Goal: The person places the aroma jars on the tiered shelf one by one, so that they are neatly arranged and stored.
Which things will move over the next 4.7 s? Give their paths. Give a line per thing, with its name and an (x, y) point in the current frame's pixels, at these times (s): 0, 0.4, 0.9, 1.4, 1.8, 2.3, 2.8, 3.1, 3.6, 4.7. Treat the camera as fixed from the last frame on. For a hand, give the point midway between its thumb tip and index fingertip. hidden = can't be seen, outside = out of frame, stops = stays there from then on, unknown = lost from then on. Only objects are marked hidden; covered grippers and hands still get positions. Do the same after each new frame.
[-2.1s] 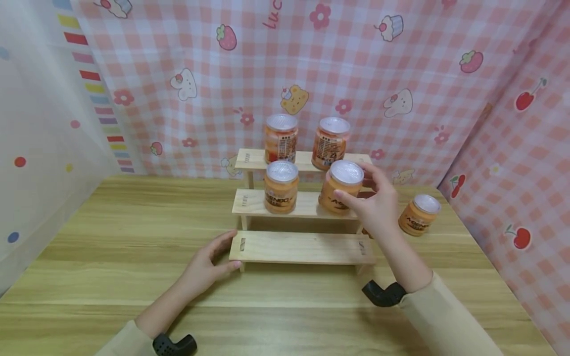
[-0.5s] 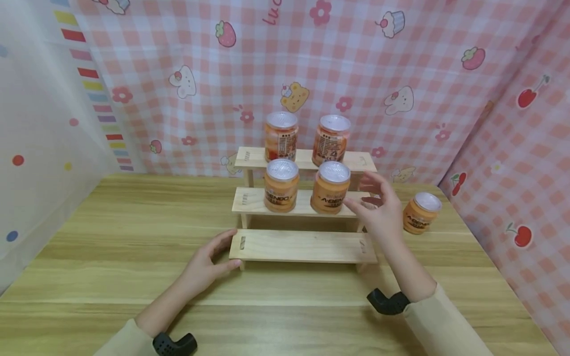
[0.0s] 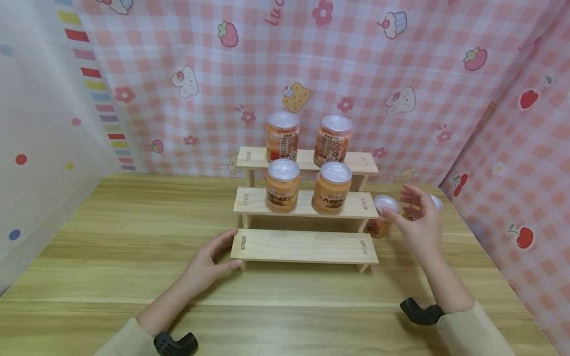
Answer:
orange aroma jar with silver lid: (426, 210) (426, 210) (426, 210) (421, 214) (421, 214) (422, 217) (427, 221) (429, 221) (420, 223) (335, 234)
right hand: (387, 195) (410, 201) (424, 199) (423, 199) (420, 201) (419, 205) (424, 209) (425, 209) (416, 212) (333, 224)

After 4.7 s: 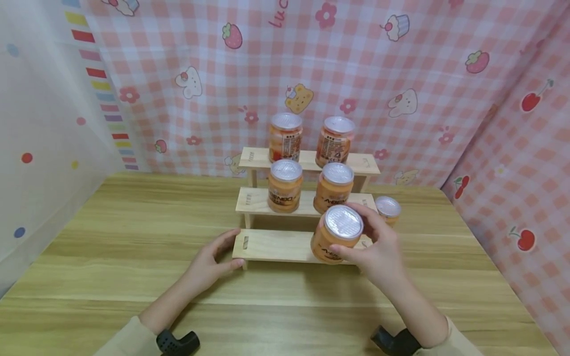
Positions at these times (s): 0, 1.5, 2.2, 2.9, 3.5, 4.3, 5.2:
orange aroma jar with silver lid: (337, 234) (281, 233) stops
orange aroma jar with silver lid: (387, 213) (387, 213) (387, 213) (387, 213) (387, 213) (384, 217) (396, 223)
right hand: (335, 224) (279, 223) (318, 231) (377, 215) (386, 203) (378, 207) (391, 213)

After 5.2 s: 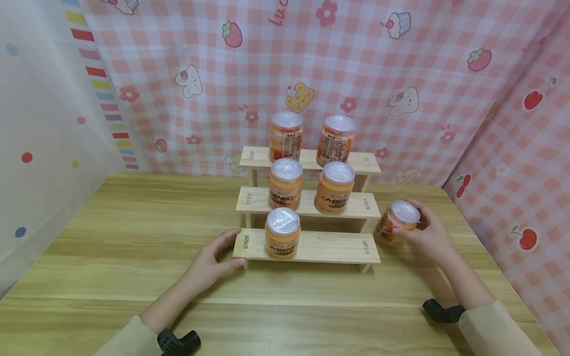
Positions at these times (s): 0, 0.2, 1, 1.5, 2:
orange aroma jar with silver lid: (397, 222) (402, 222) (379, 230) (353, 236) (339, 238)
right hand: (392, 212) (396, 214) (374, 221) (348, 225) (334, 228)

